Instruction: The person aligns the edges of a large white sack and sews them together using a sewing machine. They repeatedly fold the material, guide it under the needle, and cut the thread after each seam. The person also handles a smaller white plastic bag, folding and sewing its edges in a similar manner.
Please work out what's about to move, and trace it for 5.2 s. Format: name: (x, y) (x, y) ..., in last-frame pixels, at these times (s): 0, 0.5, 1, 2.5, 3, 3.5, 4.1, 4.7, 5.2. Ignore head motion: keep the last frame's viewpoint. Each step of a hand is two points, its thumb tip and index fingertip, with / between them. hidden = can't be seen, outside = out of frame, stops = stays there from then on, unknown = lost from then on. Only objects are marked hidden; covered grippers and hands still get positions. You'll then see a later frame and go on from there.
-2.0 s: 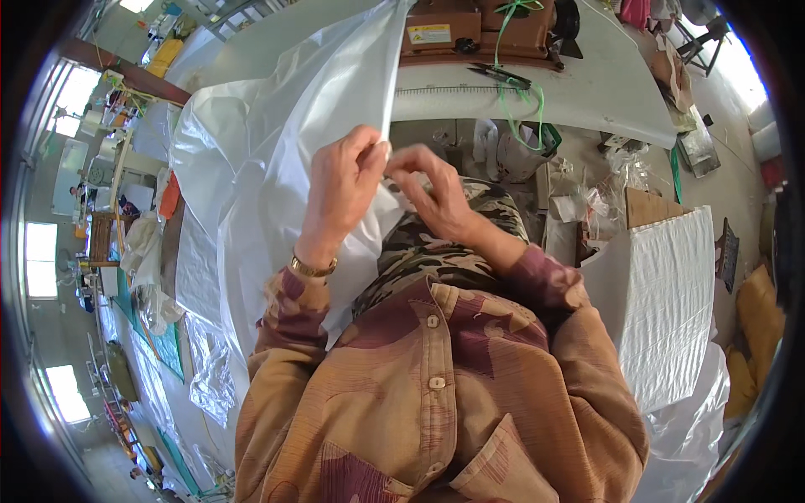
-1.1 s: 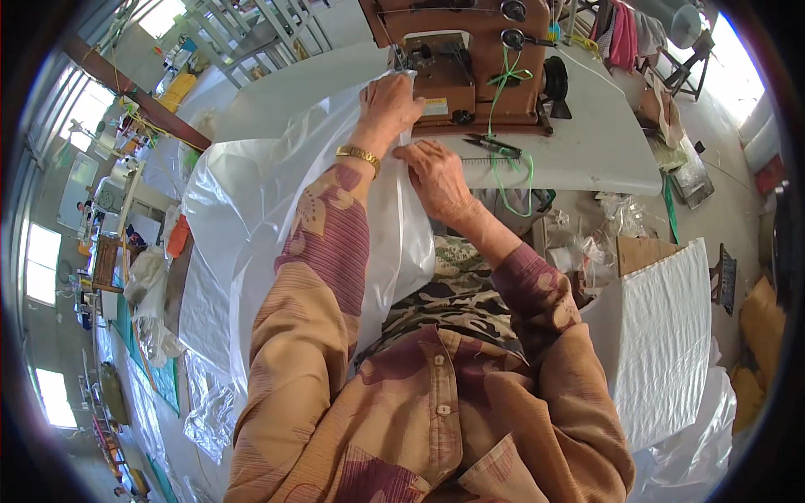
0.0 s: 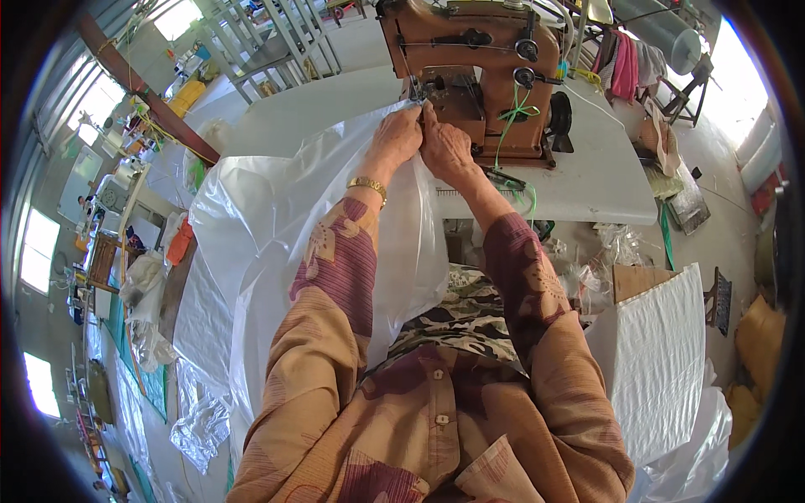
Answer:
large white plastic sack: (283, 224) (292, 220) (298, 230) (300, 239) (298, 245) (300, 243) (288, 245) (299, 240) (303, 234)
left hand: (412, 120)/(421, 110) (414, 123)/(420, 112) (419, 125)/(424, 116) (422, 146)/(417, 136) (410, 155)/(409, 136) (424, 155)/(418, 133) (419, 147)/(417, 137) (423, 152)/(423, 138) (423, 143)/(421, 128)
right hand: (421, 138)/(433, 101) (427, 136)/(428, 102) (431, 130)/(431, 109) (436, 143)/(423, 103) (437, 140)/(423, 104) (445, 141)/(428, 100) (430, 136)/(412, 115) (407, 55)/(404, 44) (443, 168)/(442, 155)

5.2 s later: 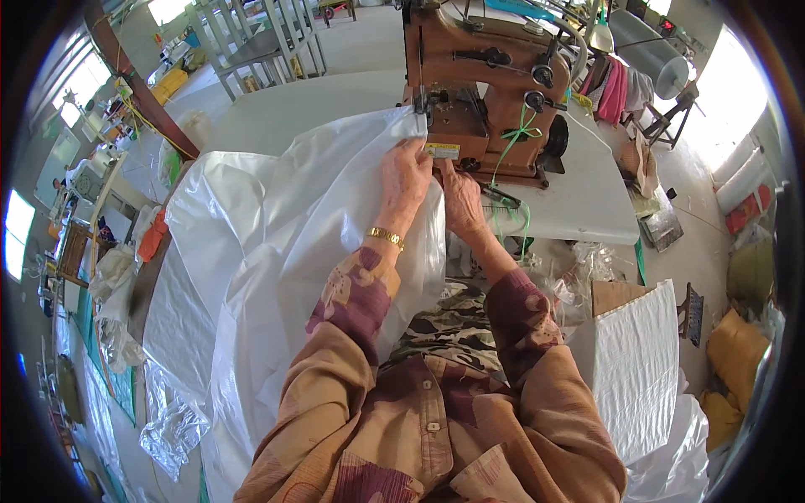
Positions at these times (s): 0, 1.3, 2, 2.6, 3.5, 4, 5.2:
large white plastic sack: (292, 239) (313, 283) (315, 275) (323, 286) (313, 281) (316, 269) (309, 284)
left hand: (423, 153)/(422, 138) (286, 372)/(293, 372) (378, 324)/(343, 293) (397, 317)/(386, 315) (397, 308)/(397, 315) (371, 297)/(365, 308) (404, 311)/(401, 312)
right hand: (439, 180)/(439, 166) (451, 317)/(442, 317) (416, 294)/(430, 286) (403, 350)/(416, 348) (399, 346)/(404, 341) (426, 271)/(439, 257) (410, 344)/(420, 340)

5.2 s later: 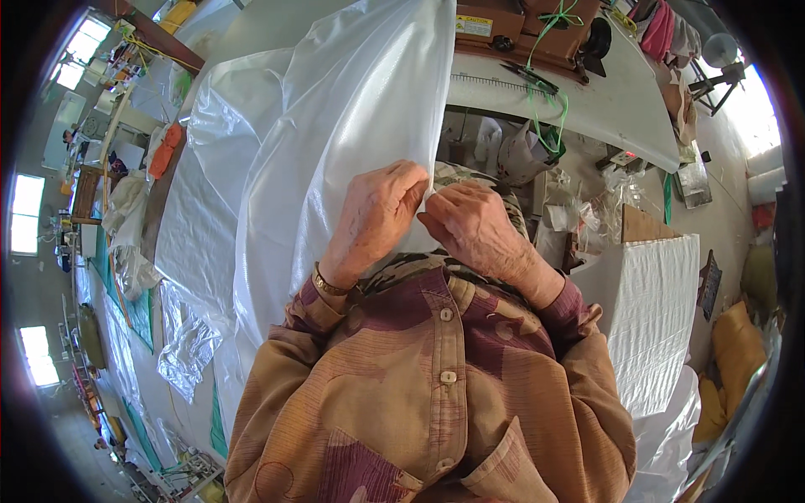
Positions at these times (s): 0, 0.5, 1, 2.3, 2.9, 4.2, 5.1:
large white plastic sack: (314, 145) (318, 140) (294, 98) (275, 171) (276, 159) (286, 118) (335, 89)
left hand: (424, 179)/(420, 180) (392, 182)/(384, 181) (337, 171)/(342, 165) (388, 169)/(378, 156) (374, 169)/(372, 146) (350, 141)/(358, 135) (435, 178)/(444, 161)
right hand: (427, 222)/(439, 216) (413, 210)/(410, 187) (305, 174)/(296, 159) (407, 129)/(392, 109) (400, 112)/(401, 94) (428, 36)/(440, 17) (452, 29)/(446, 10)

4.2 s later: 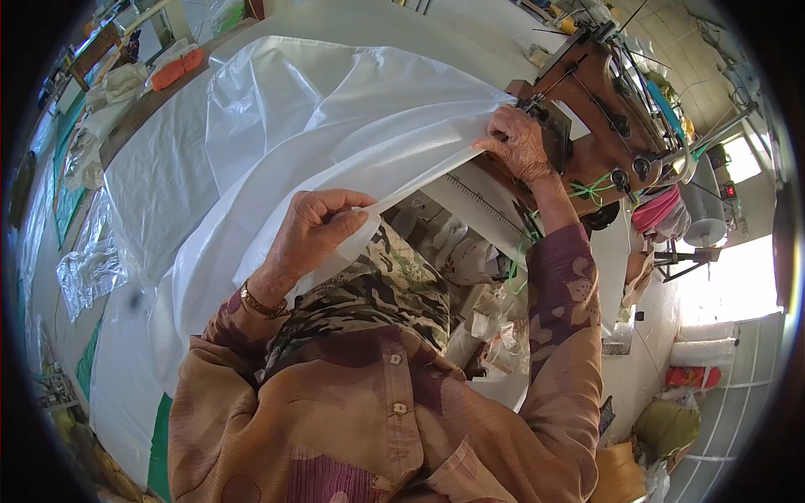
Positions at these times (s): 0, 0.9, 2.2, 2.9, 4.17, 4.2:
large white plastic sack: (314, 145) (372, 146) (397, 112) (321, 154) (316, 153) (318, 148)
left hand: (364, 215)/(371, 209) (411, 276)/(426, 265) (494, 151)/(500, 134) (279, 245)/(266, 228) (292, 224)/(289, 205) (286, 227)/(285, 209)
right hand: (475, 145)/(495, 133) (495, 147)/(504, 130) (499, 144)/(513, 127) (364, 245)/(367, 224) (380, 300)/(385, 293) (367, 294)/(373, 285)

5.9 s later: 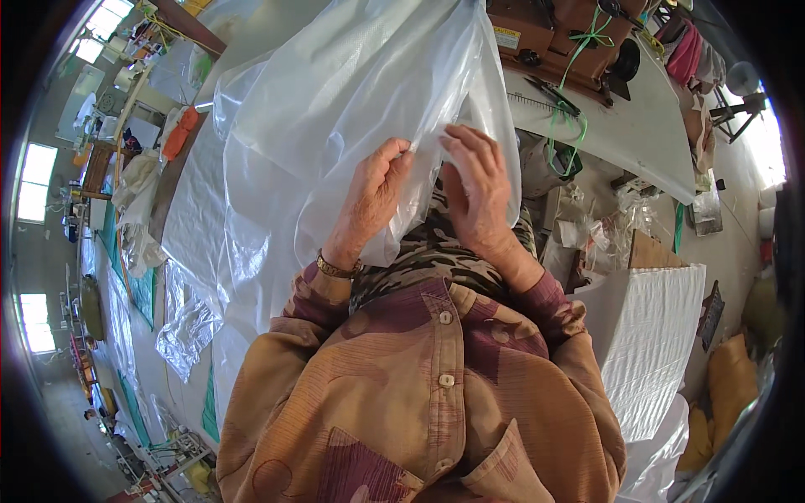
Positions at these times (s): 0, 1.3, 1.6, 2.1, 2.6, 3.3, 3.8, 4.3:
large white plastic sack: (333, 126) (326, 141) (327, 147) (333, 134) (313, 70) (323, 137) (300, 177) (297, 193)
left hand: (410, 152)/(411, 150) (451, 157)/(452, 145) (444, 156)/(441, 152) (432, 165)/(422, 163) (370, 113)/(362, 110) (403, 189)/(407, 174) (403, 188)/(402, 167) (415, 177)/(409, 165)
right hand: (447, 169)/(448, 138) (454, 204)/(462, 198) (440, 220)/(445, 211) (411, 246)/(415, 235) (297, 180)/(284, 147) (426, 191)/(418, 188) (423, 146)/(418, 137) (426, 158)/(419, 148)

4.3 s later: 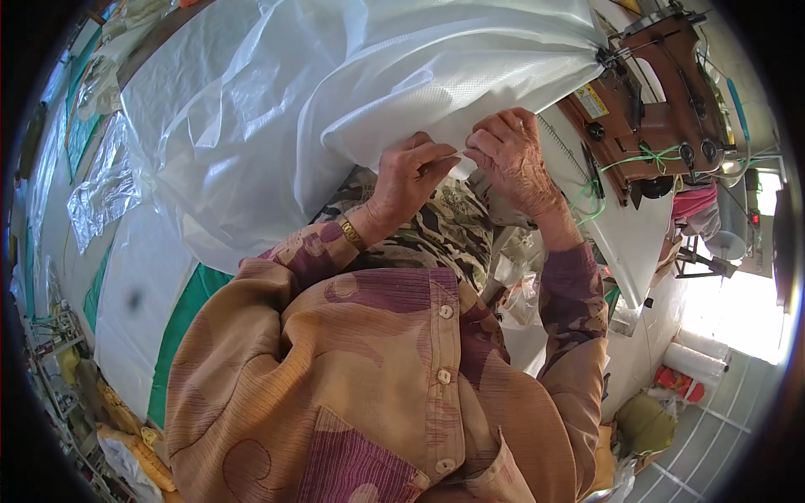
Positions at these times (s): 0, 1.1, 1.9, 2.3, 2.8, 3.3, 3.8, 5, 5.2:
large white plastic sack: (321, 107) (353, 79) (441, 48) (448, 40) (434, 20) (399, 50) (429, 51) (457, 47) (449, 47)
left hand: (450, 163)/(452, 149) (448, 145)/(456, 141) (473, 174)/(485, 169) (526, 131)/(528, 124) (581, 81)/(583, 73) (393, 154)/(390, 128) (241, 149)/(272, 130) (515, 141)/(501, 123) (511, 129)/(506, 131)
right hand: (470, 154)/(473, 142) (545, 103)/(561, 95) (562, 94)/(579, 82) (567, 92)/(579, 81) (583, 95)/(602, 76) (588, 101)/(603, 92) (555, 101)/(565, 101) (449, 184)/(457, 177) (535, 161)/(533, 169)

